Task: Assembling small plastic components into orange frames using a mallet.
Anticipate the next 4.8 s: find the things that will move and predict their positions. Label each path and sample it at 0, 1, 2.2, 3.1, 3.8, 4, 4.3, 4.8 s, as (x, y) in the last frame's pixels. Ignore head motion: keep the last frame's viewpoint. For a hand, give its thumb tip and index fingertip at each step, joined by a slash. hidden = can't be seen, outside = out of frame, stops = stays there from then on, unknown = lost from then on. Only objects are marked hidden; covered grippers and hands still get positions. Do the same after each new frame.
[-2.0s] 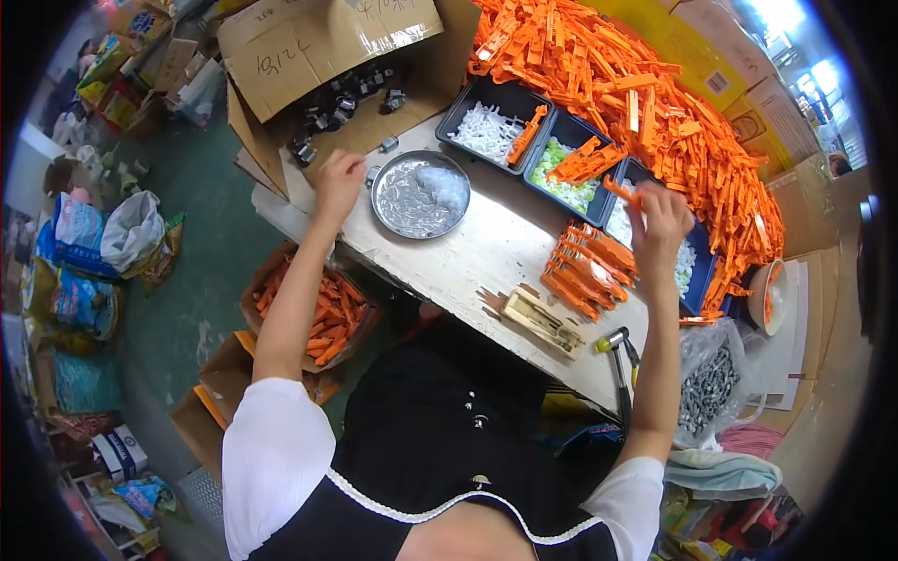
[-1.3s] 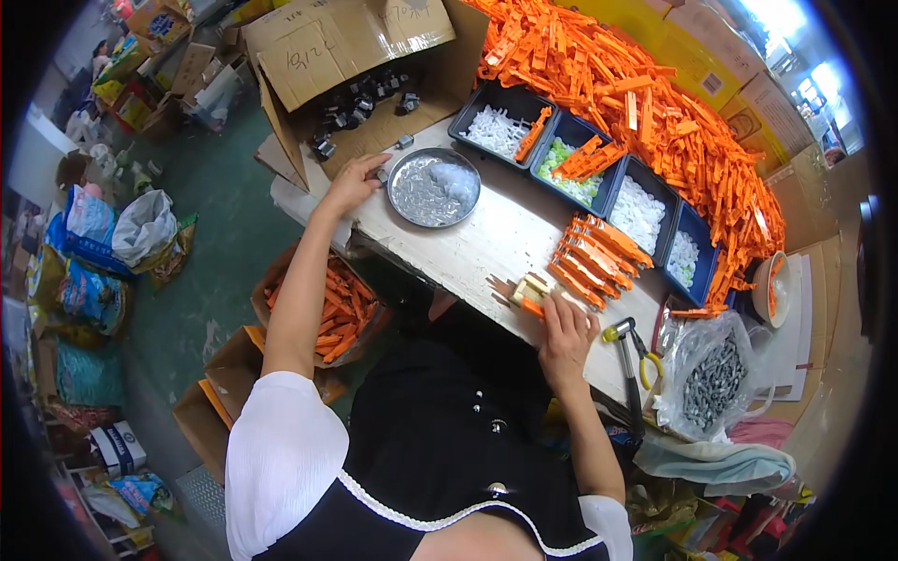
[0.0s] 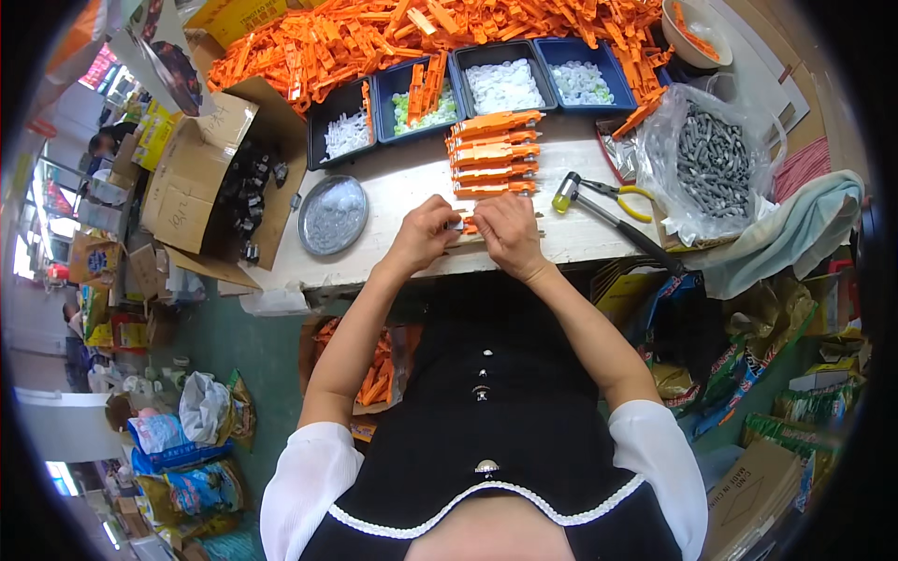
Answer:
orange plastic frame half: (470, 224) (490, 214) stops
small green plastic gear: hidden hidden hidden (461, 209) (483, 222) stops
left hand: (454, 234)/(457, 219) (411, 130)/(410, 128) (410, 112)/(412, 104) (459, 212)/(462, 202) (483, 231)/(479, 204) stops
right hand: (477, 218)/(481, 215) (582, 167)/(579, 161) (624, 144)/(623, 148) (628, 149)/(630, 149) (485, 212)/(488, 211) stops

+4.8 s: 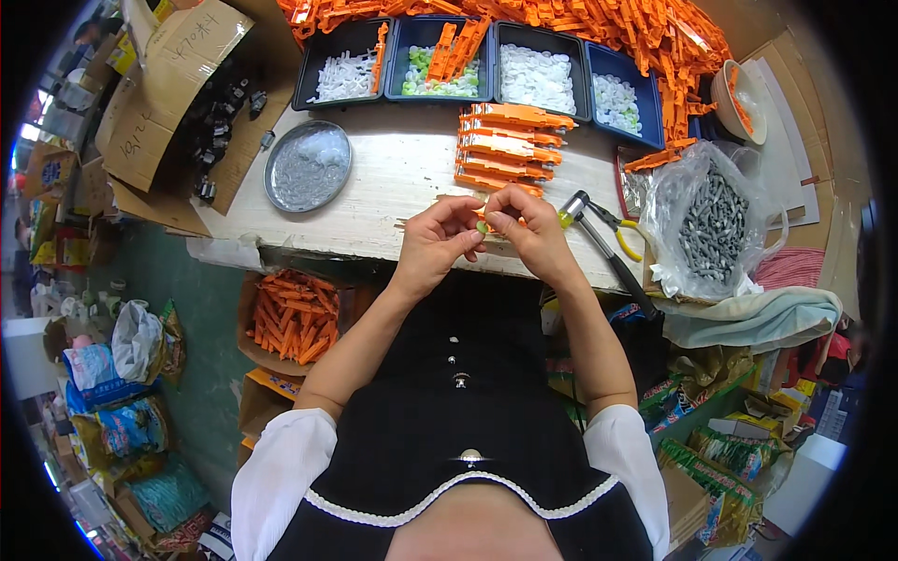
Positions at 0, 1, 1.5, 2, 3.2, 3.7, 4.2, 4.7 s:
left hand: (481, 236)/(482, 204) (472, 226)/(478, 209) (455, 208)/(459, 196) (460, 214)/(462, 201) (545, 94)/(544, 88) (494, 227)/(496, 217) (484, 232)/(488, 224) (474, 216)/(479, 210)
right hand: (487, 217)/(492, 217) (483, 220)/(486, 214) (483, 220)/(485, 215) (479, 216)/(477, 209) (565, 204)/(565, 209) (513, 193)/(510, 199) (490, 207)/(491, 212) (492, 222)/(493, 216)

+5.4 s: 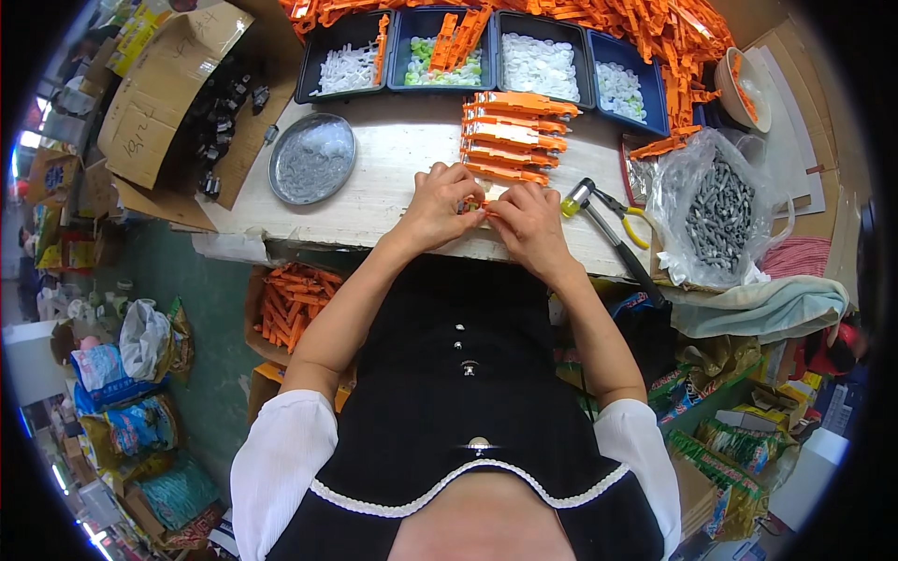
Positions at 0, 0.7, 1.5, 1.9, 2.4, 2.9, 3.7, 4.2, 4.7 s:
small white plastic gear: hidden hidden (636, 75) (551, 151) (501, 183) (502, 199) (498, 203) stops
left hand: (480, 219)/(477, 204) (602, 106)/(598, 98) (626, 83)/(630, 84) (545, 150)/(556, 140) (491, 180)/(499, 171) (492, 193)/(496, 186) (490, 206)/(492, 197) stops
right hand: (497, 218)/(495, 208) (631, 185)/(632, 183) (632, 182)/(633, 180) (604, 181)/(604, 178) (546, 186)/(539, 177) (533, 189)/(525, 187) (512, 185)/(503, 189) (501, 196)/(496, 196) (504, 210)/(505, 202)

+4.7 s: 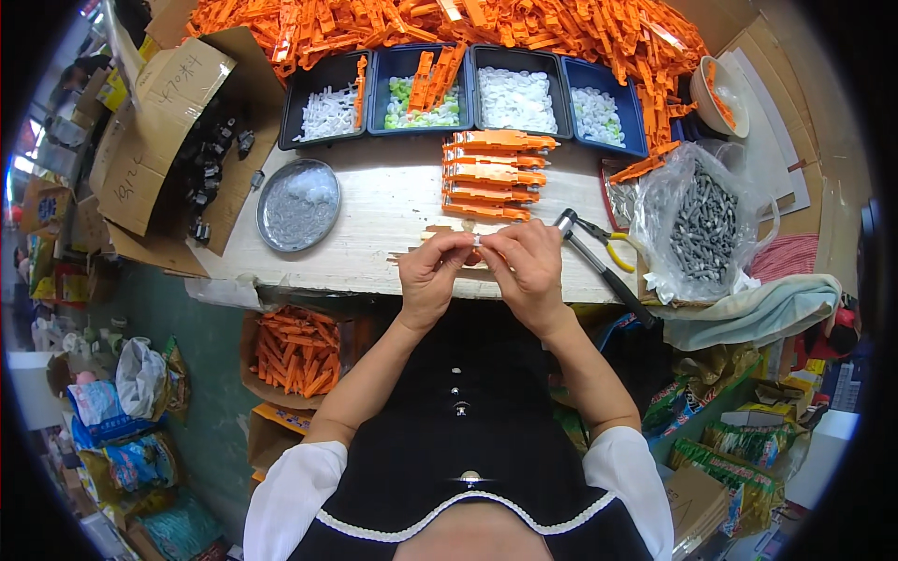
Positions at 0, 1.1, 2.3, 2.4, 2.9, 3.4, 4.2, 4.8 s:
thin white plastic lever: hidden hidden hidden hidden hidden (307, 108) (298, 186) (410, 209)
left hand: (469, 247)/(473, 239) (467, 256)/(466, 249) (470, 254)/(470, 250) (473, 258)/(473, 252) (347, 122)/(341, 110) (310, 116)/(310, 109) (295, 192)/(293, 187) (391, 214)/(392, 202)
right hand: (488, 250)/(489, 242) (485, 253)/(482, 248) (700, 243)/(706, 237) (694, 248)/(702, 242) (675, 233)/(681, 228) (674, 230)/(678, 226) (696, 228)/(699, 219) (513, 242)/(514, 222)

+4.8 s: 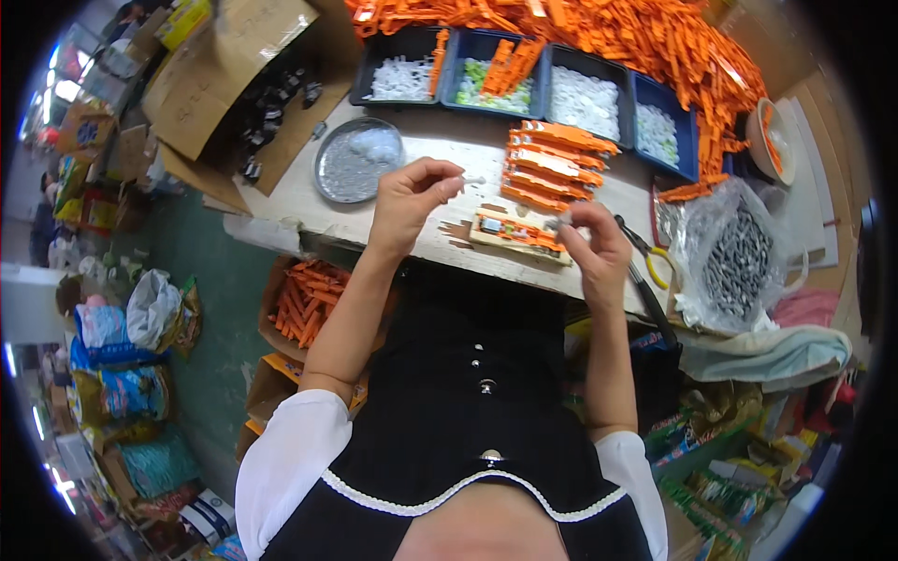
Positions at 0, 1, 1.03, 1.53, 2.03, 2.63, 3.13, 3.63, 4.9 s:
thin white plastic lever: (473, 181) (510, 216) (511, 217) (520, 234) (524, 226) (527, 227) stops
gray plastic rod piece: (560, 222) (535, 225) (536, 227) (531, 236) (557, 236) stops
left hand: (455, 182)/(457, 172) (500, 212)/(506, 206) (501, 211)/(507, 207) (514, 220)/(516, 222) (517, 235)/(518, 220) (521, 242)/(522, 222) stops
right hand: (565, 232)/(569, 213) (547, 240)/(557, 230) (548, 241)/(555, 229) (551, 250)/(539, 237) (570, 247)/(570, 232) (557, 243)/(559, 229) stops

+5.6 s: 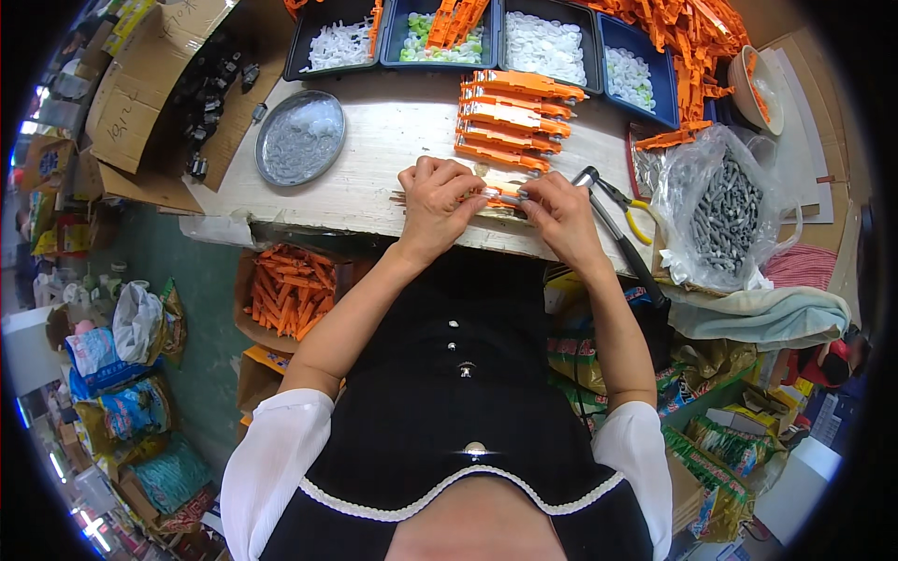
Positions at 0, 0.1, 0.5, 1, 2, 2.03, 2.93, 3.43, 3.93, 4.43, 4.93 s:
orange plastic frame cover: (665, 139) (665, 139) (665, 139) (665, 139) (682, 143) (685, 142) (464, 191) (456, 190) (487, 195) stops
right hand: (529, 203)/(528, 189) (529, 203)/(528, 190) (528, 204)/(529, 188) (541, 215)/(524, 206) (679, 129)/(690, 131) (683, 129)/(692, 128) (485, 203)/(481, 177) (471, 203)/(468, 179) (595, 213)/(605, 193) (601, 219)/(606, 203) (599, 223)/(603, 209)

